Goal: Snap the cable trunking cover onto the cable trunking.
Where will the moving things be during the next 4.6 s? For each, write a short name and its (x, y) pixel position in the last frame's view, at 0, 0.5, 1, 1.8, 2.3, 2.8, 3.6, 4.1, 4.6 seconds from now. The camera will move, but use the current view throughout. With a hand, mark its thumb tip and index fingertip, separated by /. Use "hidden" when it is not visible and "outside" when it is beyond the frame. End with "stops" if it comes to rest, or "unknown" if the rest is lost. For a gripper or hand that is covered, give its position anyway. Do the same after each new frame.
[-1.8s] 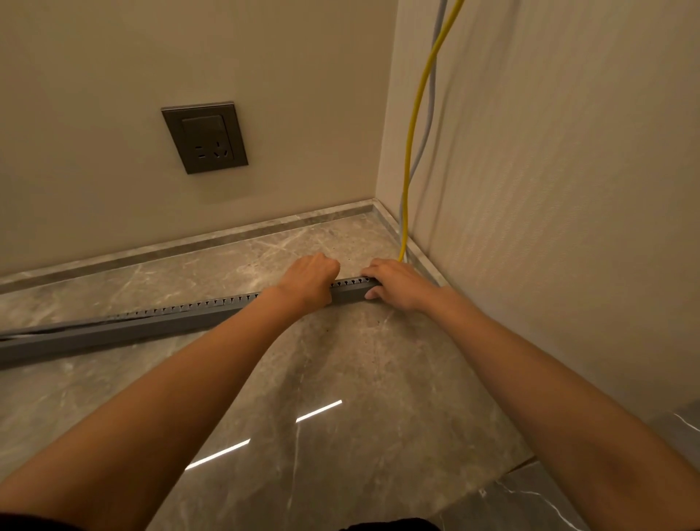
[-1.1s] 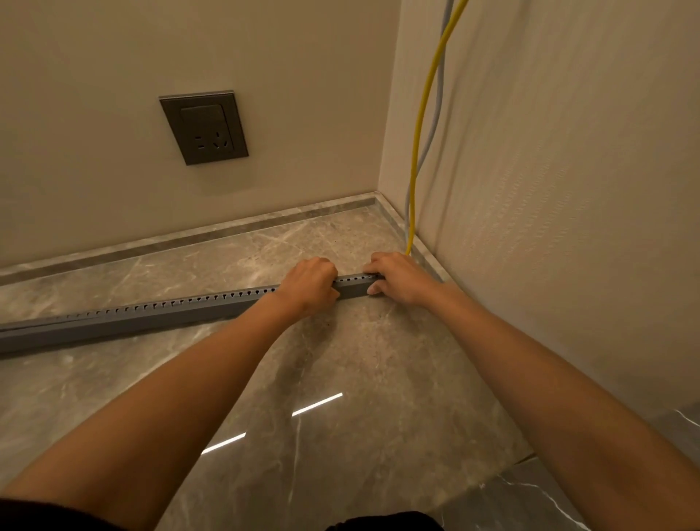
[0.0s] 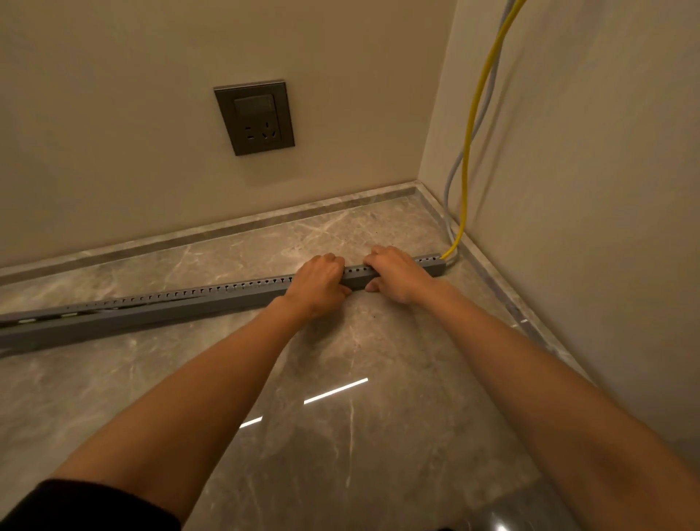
gray slotted cable trunking with cover: (180, 305) (160, 307) (156, 308) (134, 309) (122, 313) (143, 314) (143, 315) (118, 318) (85, 320)
left hand: (349, 284)/(340, 269) (307, 286)/(298, 278) (285, 296)/(278, 280) (232, 297)/(229, 286) (160, 314)/(158, 294) (174, 312)/(172, 303) (111, 320)/(107, 310) (71, 330)/(72, 312) (31, 328)/(39, 314)
right hand: (365, 284)/(367, 269) (318, 289)/(321, 275) (315, 292)/(324, 275) (250, 297)/(263, 283) (178, 313)/(196, 288) (190, 316)/(210, 298) (139, 318)/(155, 300) (105, 327)/(118, 309) (48, 333)/(67, 304)

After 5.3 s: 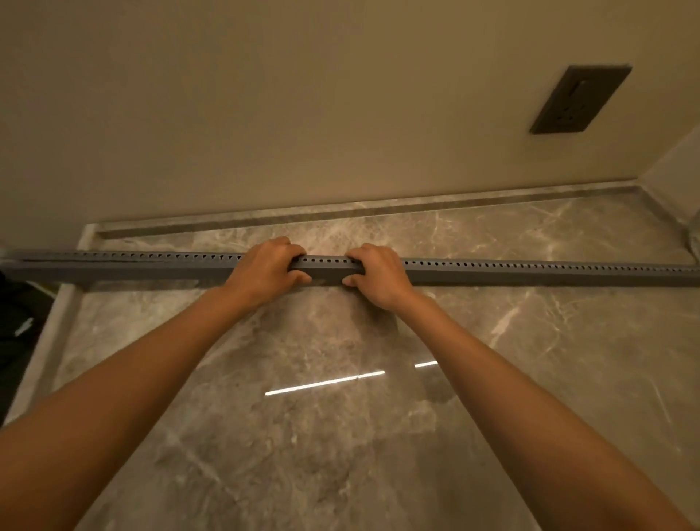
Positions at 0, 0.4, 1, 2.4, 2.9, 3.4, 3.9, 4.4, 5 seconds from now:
gray slotted cable trunking with cover: (410, 272) (409, 272) (384, 274) (321, 278) (307, 285) (284, 281) (276, 282) (287, 285) (364, 283)
left hand: (309, 274)/(303, 258) (286, 272)/(283, 264) (226, 272)/(227, 264) (138, 274)/(138, 261) (55, 284)/(65, 263) (51, 284)/(52, 268) (16, 279)/(30, 251) (20, 278)/(27, 267) (250, 281)/(271, 259)
right hand: (342, 274)/(344, 259) (307, 273)/(315, 261) (275, 272)/(279, 260) (164, 281)/(175, 274) (101, 282)/(118, 272) (78, 281)/(98, 262) (52, 278)/(76, 264) (58, 279)/(76, 272) (325, 285)/(324, 261)

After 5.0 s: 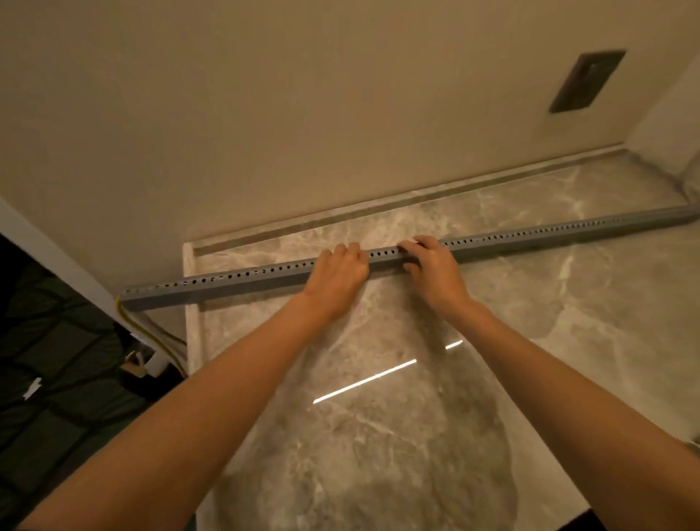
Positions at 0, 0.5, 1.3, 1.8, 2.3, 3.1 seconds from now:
gray slotted cable trunking with cover: (448, 251) (469, 241) (447, 230) (462, 219) (443, 201) (435, 196)
left hand: (347, 268)/(358, 247) (433, 248)/(422, 243) (407, 241)/(390, 234) (423, 231)/(419, 222) (401, 219)/(399, 211) (404, 198)/(398, 198)
right hand: (408, 261)/(401, 242) (526, 251)/(517, 219) (499, 221)/(482, 204) (526, 205)/(511, 193) (508, 187)/(498, 178) (501, 180)/(489, 178)

